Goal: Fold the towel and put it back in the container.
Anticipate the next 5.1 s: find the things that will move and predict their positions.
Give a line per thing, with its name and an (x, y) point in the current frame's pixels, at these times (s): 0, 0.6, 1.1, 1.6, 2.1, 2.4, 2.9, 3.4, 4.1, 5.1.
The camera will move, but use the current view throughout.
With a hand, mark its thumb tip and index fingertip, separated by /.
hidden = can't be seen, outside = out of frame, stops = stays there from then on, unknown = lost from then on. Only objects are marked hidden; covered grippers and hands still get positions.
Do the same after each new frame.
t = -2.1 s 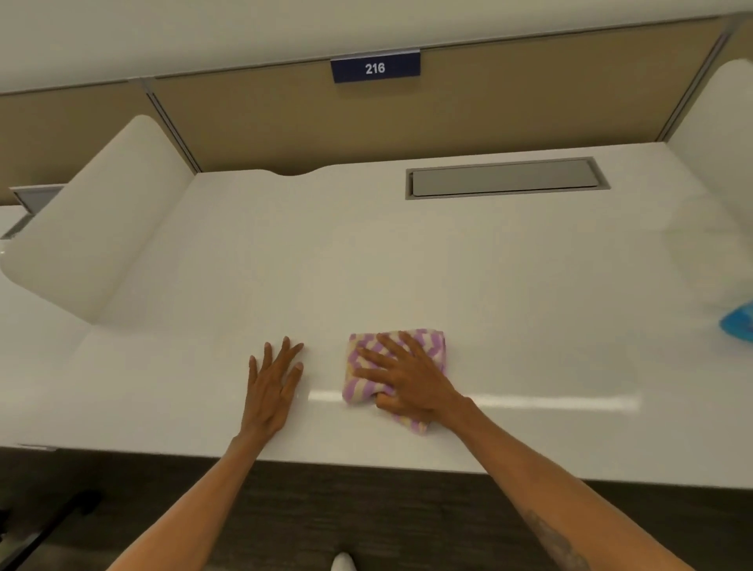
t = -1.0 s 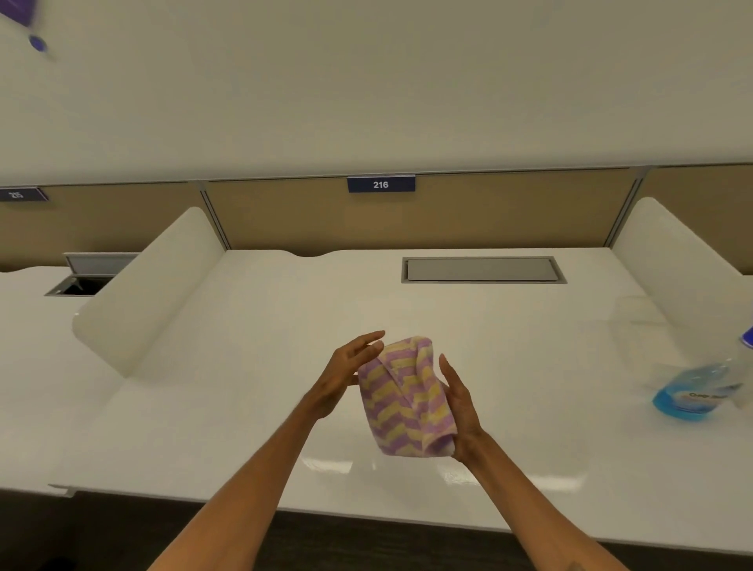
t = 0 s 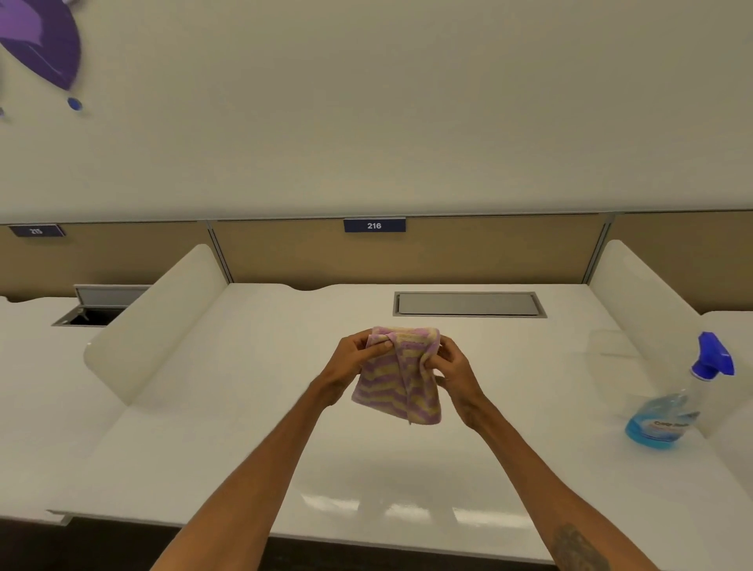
purple and yellow striped towel: (399, 374) (388, 366) (379, 353) (376, 336) (378, 328) (380, 333) (387, 340) (379, 335) (391, 341) (487, 352)
left hand: (389, 340)/(395, 339) (384, 326)/(390, 330) (381, 313)/(387, 321) (368, 297)/(386, 303) (368, 297)/(377, 302) (361, 295)/(376, 303) (389, 318)/(392, 314) (382, 304)/(383, 313) (382, 312)/(388, 319) (464, 337)/(465, 336)
right hand: (426, 359)/(422, 338) (392, 337)/(403, 335) (389, 312)/(388, 318) (383, 303)/(381, 303) (402, 309)/(400, 297) (396, 310)/(402, 300) (384, 305)/(389, 299) (401, 301)/(395, 311) (406, 353)/(411, 342) (509, 346)/(510, 345)

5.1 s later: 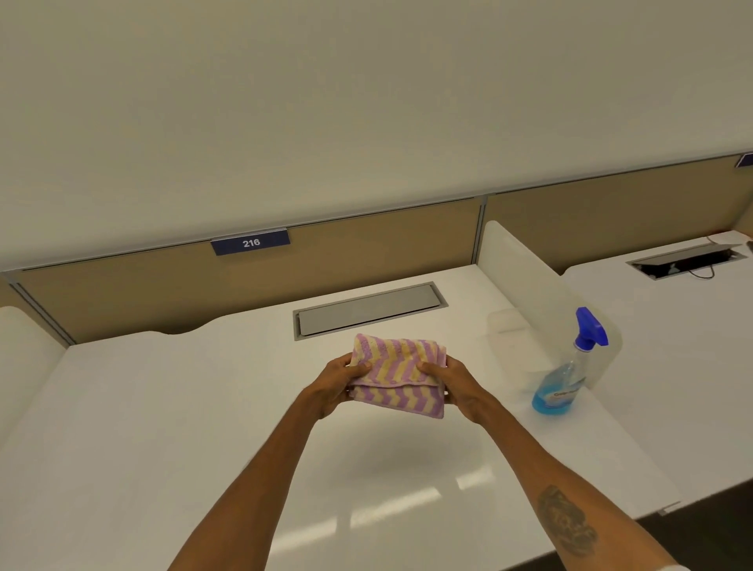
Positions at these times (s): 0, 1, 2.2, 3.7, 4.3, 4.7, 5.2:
purple and yellow striped towel: (398, 374) (447, 333) (518, 318) (524, 319) (525, 328) stops
left hand: (371, 365)/(372, 361) (424, 339)/(426, 338) (508, 328)/(499, 334) (494, 363)/(489, 356) (494, 439)/(480, 396) stops
right hand: (418, 364)/(420, 359) (475, 319)/(482, 320) (529, 319)/(544, 321) (512, 324)/(523, 321) (523, 388)/(531, 383) (558, 359)/(603, 364) (563, 346)/(591, 343)

